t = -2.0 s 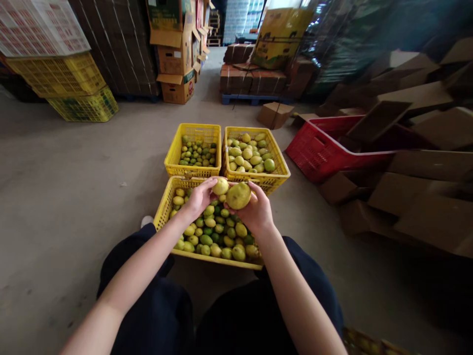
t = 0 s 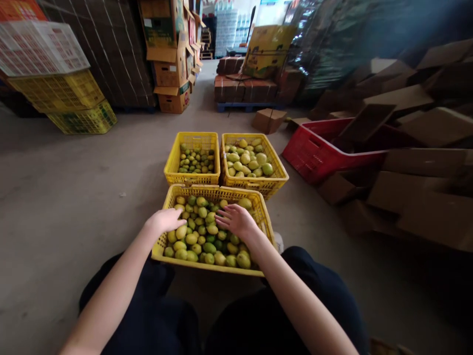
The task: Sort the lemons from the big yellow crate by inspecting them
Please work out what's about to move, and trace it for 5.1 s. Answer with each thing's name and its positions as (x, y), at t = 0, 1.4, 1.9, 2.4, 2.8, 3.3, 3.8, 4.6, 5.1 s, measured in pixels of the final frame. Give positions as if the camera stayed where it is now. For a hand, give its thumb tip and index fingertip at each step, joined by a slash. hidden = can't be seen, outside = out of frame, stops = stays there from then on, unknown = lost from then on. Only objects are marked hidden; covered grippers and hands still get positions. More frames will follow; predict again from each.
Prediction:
large pale yellow lemon: hidden (240, 209) (258, 211) (255, 210) (243, 215) (234, 211) (226, 218) (226, 217) (230, 210)
medium yellow lemon: hidden hidden hidden hidden (196, 203) (201, 210) (207, 214) (207, 217) (202, 210)
left hand: (186, 220)/(182, 213) (220, 190)/(222, 184) unknown
right hand: (228, 207)/(227, 206) (240, 194)/(236, 196) (255, 194)/(254, 196) (253, 194)/(252, 195) (243, 198)/(238, 197) (236, 195)/(236, 194) (233, 201)/(228, 198) (229, 202)/(229, 200) (233, 198)/(230, 197)

